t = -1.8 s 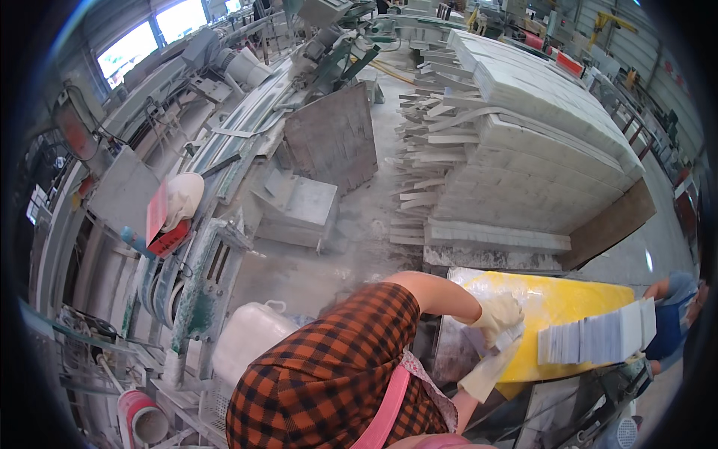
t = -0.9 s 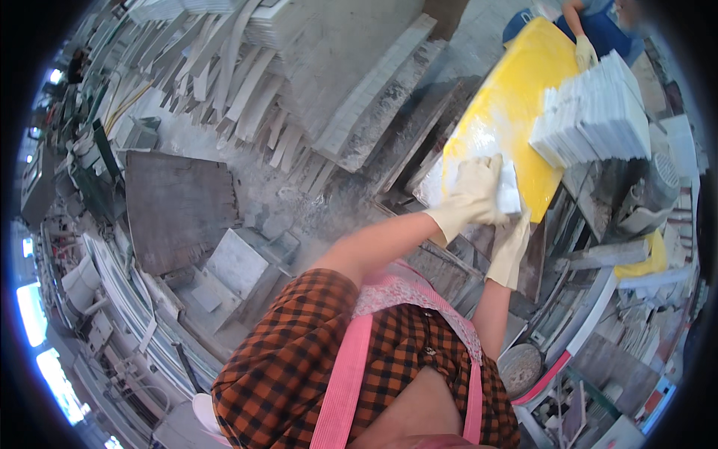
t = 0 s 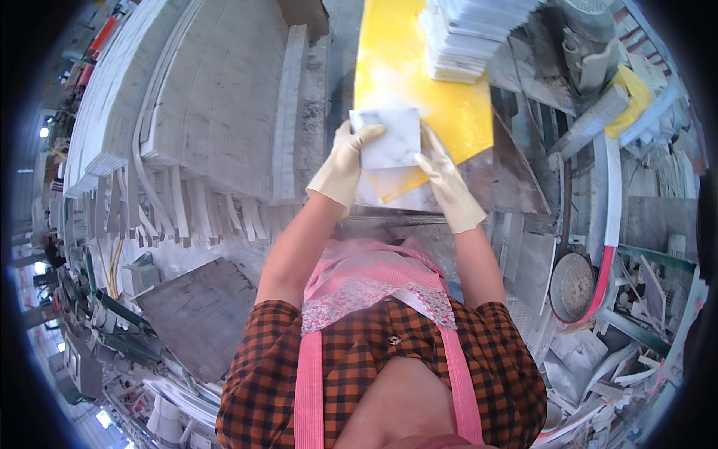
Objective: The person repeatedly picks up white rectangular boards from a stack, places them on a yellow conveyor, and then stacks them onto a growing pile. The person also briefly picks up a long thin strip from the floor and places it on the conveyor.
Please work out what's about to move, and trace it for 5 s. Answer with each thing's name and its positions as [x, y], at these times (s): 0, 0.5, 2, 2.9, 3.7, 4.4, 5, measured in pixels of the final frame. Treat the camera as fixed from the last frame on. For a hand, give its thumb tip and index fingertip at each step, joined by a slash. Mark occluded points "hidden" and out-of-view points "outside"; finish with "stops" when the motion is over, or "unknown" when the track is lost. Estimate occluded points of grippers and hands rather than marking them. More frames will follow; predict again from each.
bundle of white marble tiles: [387, 138] [313, 138] [224, 96] outside outside outside outside
left hand: [381, 128]/[381, 116] [317, 135]/[344, 127] [229, 103]/[237, 98] outside outside outside [168, 5]/[162, 4]
right hand: [412, 160]/[420, 123] [343, 131]/[358, 105] [291, 83]/[291, 83] outside [286, 20]/[287, 27] outside outside

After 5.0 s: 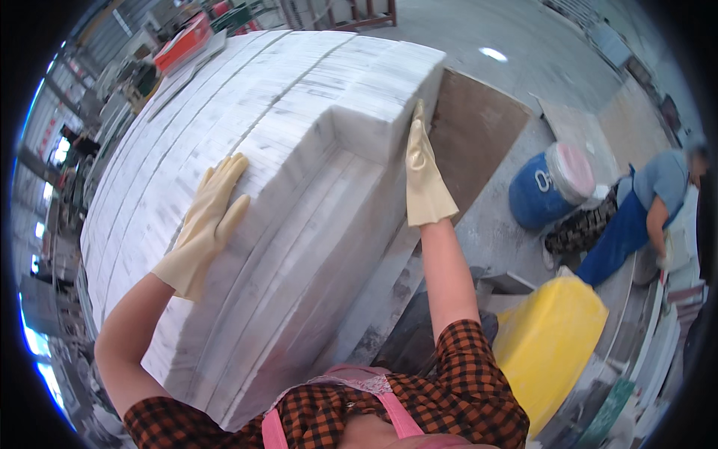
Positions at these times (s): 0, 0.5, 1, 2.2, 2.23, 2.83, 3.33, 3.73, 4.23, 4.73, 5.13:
left hand: [238, 203]/[235, 167] [223, 178]/[228, 152] [231, 170]/[233, 142] outside outside outside outside outside outside outside outside
right hand: [380, 130]/[396, 105] [336, 78]/[367, 69] [345, 162]/[359, 134] outside outside outside outside outside outside outside outside

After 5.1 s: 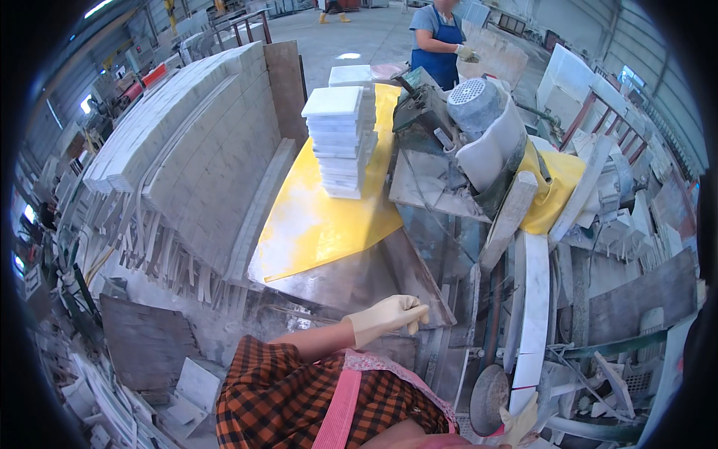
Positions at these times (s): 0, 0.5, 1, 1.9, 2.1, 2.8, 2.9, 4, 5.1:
small stack of white marble tiles: [523, 402] [527, 376] [533, 376] [288, 249] [293, 236] [286, 235] [286, 236] [299, 237] [303, 236]
white marble tile: hidden hidden hidden hidden [535, 340] [535, 340] [542, 339] [334, 243] hidden
left hand: [426, 307]/[422, 321] [413, 302]/[416, 308] [389, 304]/[391, 307] [291, 254]/[287, 243] [293, 240]/[289, 231] [290, 226]/[286, 226] [289, 227]/[285, 226] [304, 224]/[304, 232] [310, 233]/[298, 219]
right hand: [501, 407]/[540, 389] [508, 392]/[547, 367] [515, 392]/[550, 372] [314, 297]/[317, 249] [420, 311]/[430, 293] [523, 357]/[540, 345] [527, 349]/[541, 335] [343, 238]/[350, 230] [307, 264]/[317, 215]

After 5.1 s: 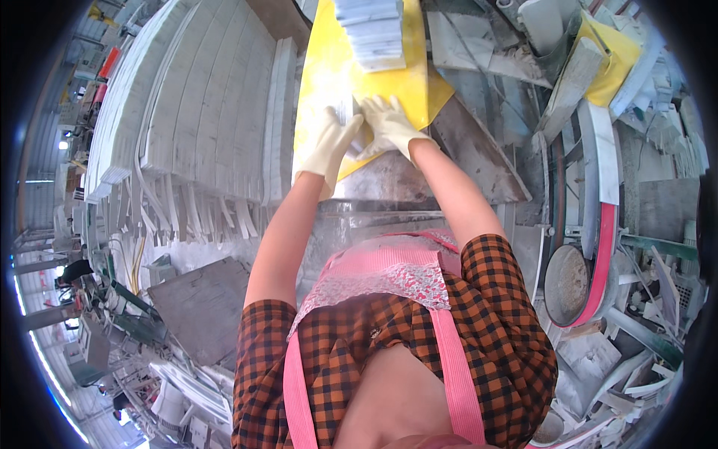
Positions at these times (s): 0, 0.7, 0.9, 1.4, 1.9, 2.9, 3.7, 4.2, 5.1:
small stack of white marble tiles: [351, 126] [332, 122] [327, 123] [323, 126] [321, 127] [333, 123] [344, 116] [339, 124] [315, 135]
white marble tiles: hidden [607, 193] [607, 193] [600, 192] [606, 170] [582, 127] [353, 112] hidden hidden
left hand: [362, 119]/[338, 108] [337, 119]/[323, 110] [340, 109]/[326, 103] [329, 114]/[307, 107] [322, 115]/[301, 110] [337, 112]/[317, 106] [351, 106]/[333, 104] [348, 110]/[319, 105] [317, 119]/[288, 113]
right hand: [363, 157]/[358, 98] [500, 137]/[502, 123] [578, 175]/[580, 169] [593, 208]/[602, 185] [602, 188]/[608, 169] [575, 131]/[576, 127] [349, 125]/[348, 104] [473, 116]/[467, 113] [571, 102]/[600, 105]

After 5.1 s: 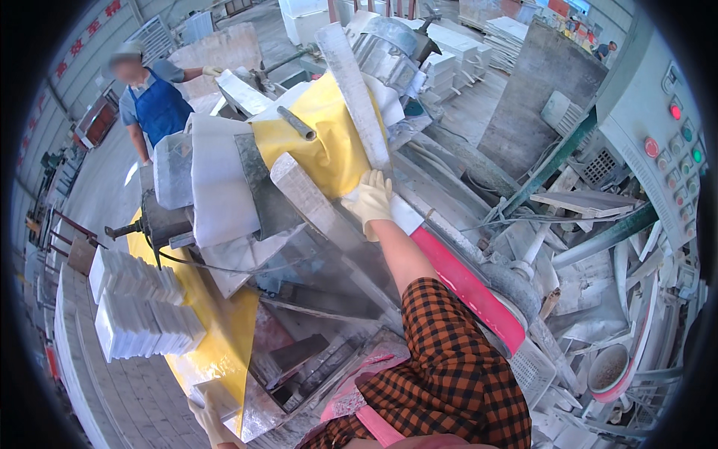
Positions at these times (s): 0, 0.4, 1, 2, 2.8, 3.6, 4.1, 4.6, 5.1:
small stack of white marble tiles: [213, 398] [212, 397] [212, 393] [212, 392] [213, 392] [211, 383] [214, 382] [216, 386] [216, 389]
white marble tiles: [395, 212] [401, 216] [433, 256] [452, 276] [436, 265] [214, 392] hidden hidden hidden
left hand: [203, 391]/[188, 392] [203, 390]/[187, 391] [203, 386]/[190, 387] [205, 385]/[189, 385] [208, 386]/[194, 385] [211, 378]/[202, 376] [221, 376]/[190, 380] [217, 381]/[187, 384] [215, 385]/[192, 385]
right hand: [344, 203]/[369, 170] [351, 204]/[369, 178] [404, 250]/[420, 219] [471, 293]/[466, 266] [440, 268]/[443, 238] [217, 381]/[213, 361] [236, 404]/[218, 364] [321, 298]/[321, 281] [387, 260]/[403, 229]

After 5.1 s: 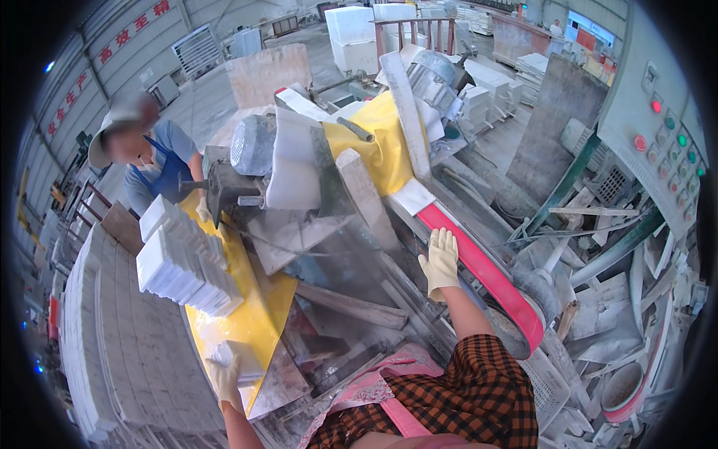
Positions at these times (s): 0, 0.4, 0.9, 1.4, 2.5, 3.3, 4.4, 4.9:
small stack of white marble tiles: [236, 361] [235, 361] [238, 362] [235, 367] [236, 358] [236, 359] [243, 346] [242, 340]
white marble tile: [414, 198] [414, 198] [416, 200] [409, 202] [456, 254] [469, 259] hidden hidden
left hand: [237, 355]/[211, 354] [239, 354]/[210, 358] [241, 357]/[209, 361] [238, 363]/[206, 366] [240, 354]/[210, 357] [241, 352]/[208, 357] [239, 332]/[228, 344] [250, 334]/[233, 335]
right hand: [421, 258]/[437, 230] [425, 257]/[441, 231] [417, 216]/[430, 202] [396, 209]/[413, 185] [446, 251]/[459, 233] [478, 269]/[471, 245] [247, 356]/[243, 340] [249, 363]/[246, 355]

